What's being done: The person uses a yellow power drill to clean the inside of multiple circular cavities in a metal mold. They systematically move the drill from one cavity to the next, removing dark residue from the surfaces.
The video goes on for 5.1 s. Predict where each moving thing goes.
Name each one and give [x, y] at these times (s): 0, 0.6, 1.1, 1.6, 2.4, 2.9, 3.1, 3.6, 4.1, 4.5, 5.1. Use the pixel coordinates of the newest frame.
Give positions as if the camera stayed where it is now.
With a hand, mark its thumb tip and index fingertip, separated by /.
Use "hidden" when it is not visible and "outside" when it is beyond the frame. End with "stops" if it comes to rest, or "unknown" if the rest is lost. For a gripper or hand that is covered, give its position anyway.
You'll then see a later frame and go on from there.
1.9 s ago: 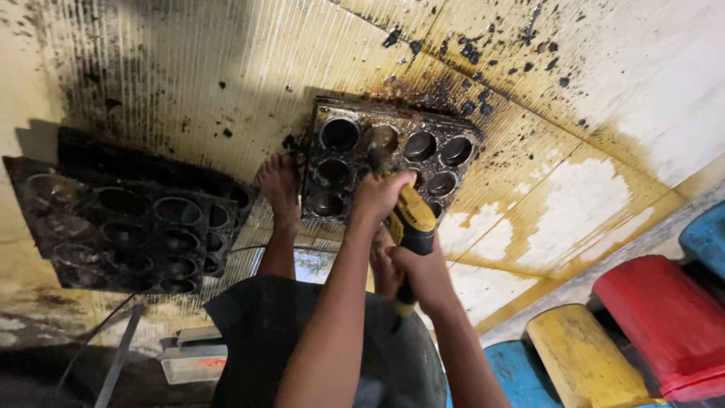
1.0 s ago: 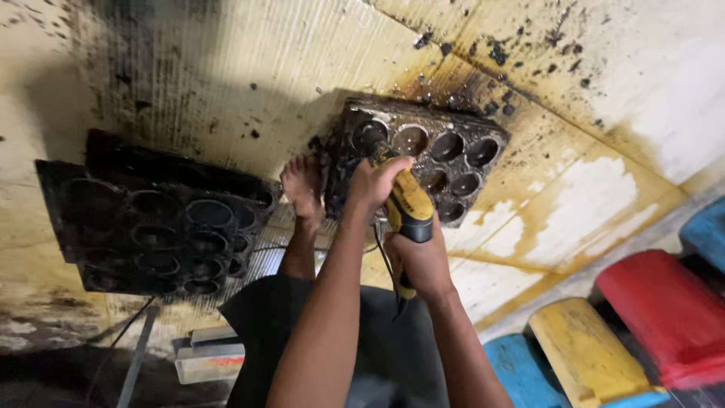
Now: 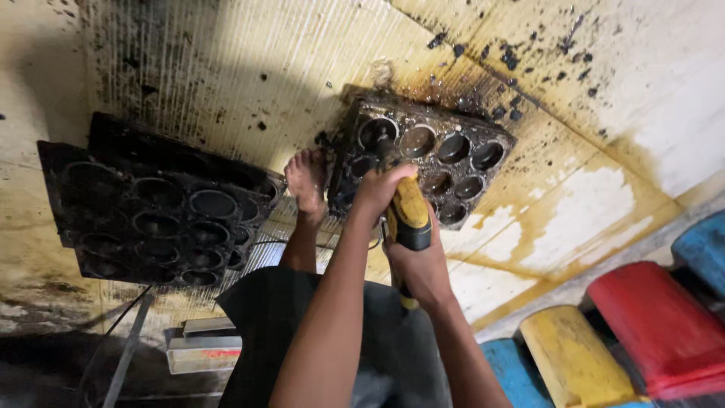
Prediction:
yellow power drill: [409, 207] [414, 207] [416, 208] [410, 253] [474, 258] [459, 275] [470, 303] [460, 270] [463, 273] [458, 279] [463, 280]
dark twelve-cavity metal mold: [153, 224] [153, 224] [153, 224] [153, 224] [175, 205] [238, 231] [307, 207] [426, 181] stops
left hand: [410, 167]/[407, 175] [410, 162]/[404, 161] [411, 176]/[402, 187] [405, 199]/[371, 192] [184, 273]/[183, 258] [204, 295]/[209, 299] [252, 240]/[251, 240] [320, 181]/[302, 174] [479, 246]/[451, 235] [477, 250]/[452, 235] [471, 252]/[451, 246]
right hand: [391, 242]/[407, 198] [393, 246]/[404, 206] [393, 256]/[395, 235] [412, 316]/[398, 266] [480, 304]/[463, 270] [471, 328]/[452, 296] [474, 352]/[458, 313] [454, 310]/[454, 302] [453, 309]/[466, 281] [444, 311]/[451, 290] [453, 312]/[458, 294]

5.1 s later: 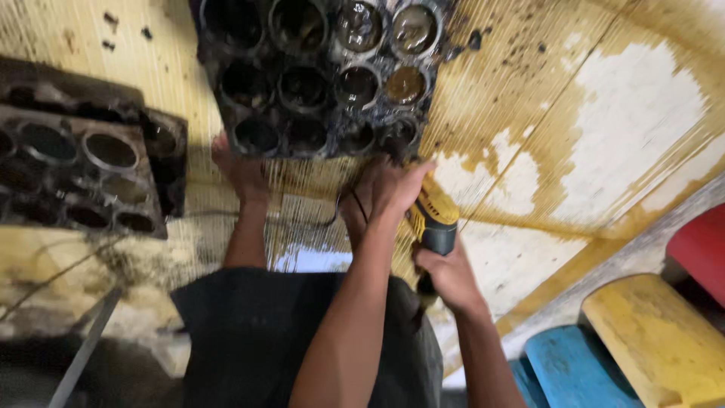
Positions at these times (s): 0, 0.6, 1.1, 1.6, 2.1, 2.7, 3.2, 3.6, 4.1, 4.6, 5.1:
yellow power drill: [432, 207] [385, 200] [389, 204] [380, 207] [339, 204] [301, 198] [289, 198] [272, 200] [279, 152] [285, 157] [269, 151]
left hand: [436, 167]/[419, 170] [386, 156]/[386, 152] [393, 159]/[388, 158] [383, 168]/[388, 158] [344, 169]/[341, 184] [304, 163]/[311, 173] [295, 157]/[302, 170] [269, 151]/[284, 165] [281, 102]/[295, 127] [291, 107]/[302, 126] [283, 105]/[289, 127]
right hand: [417, 250]/[425, 226] [358, 242]/[384, 196] [368, 238]/[381, 208] [363, 251]/[387, 204] [323, 247]/[337, 216] [278, 255]/[302, 197] [262, 242]/[284, 191] [247, 260]/[282, 187] [249, 206]/[274, 145] [243, 201]/[273, 148] [223, 194]/[258, 150]

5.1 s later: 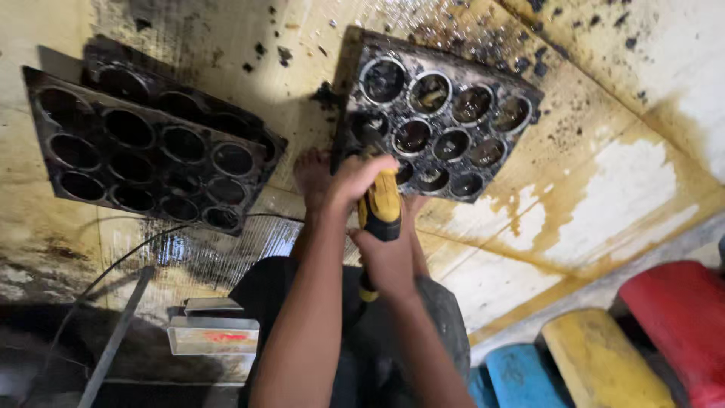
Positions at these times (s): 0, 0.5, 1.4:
yellow power drill: [382, 198] [434, 219] [431, 212]
left hand: [396, 163]/[388, 176] [445, 178]/[439, 181] [436, 182]/[427, 191]
right hand: [356, 233]/[377, 198] [415, 252]/[431, 209] [412, 246]/[430, 205]

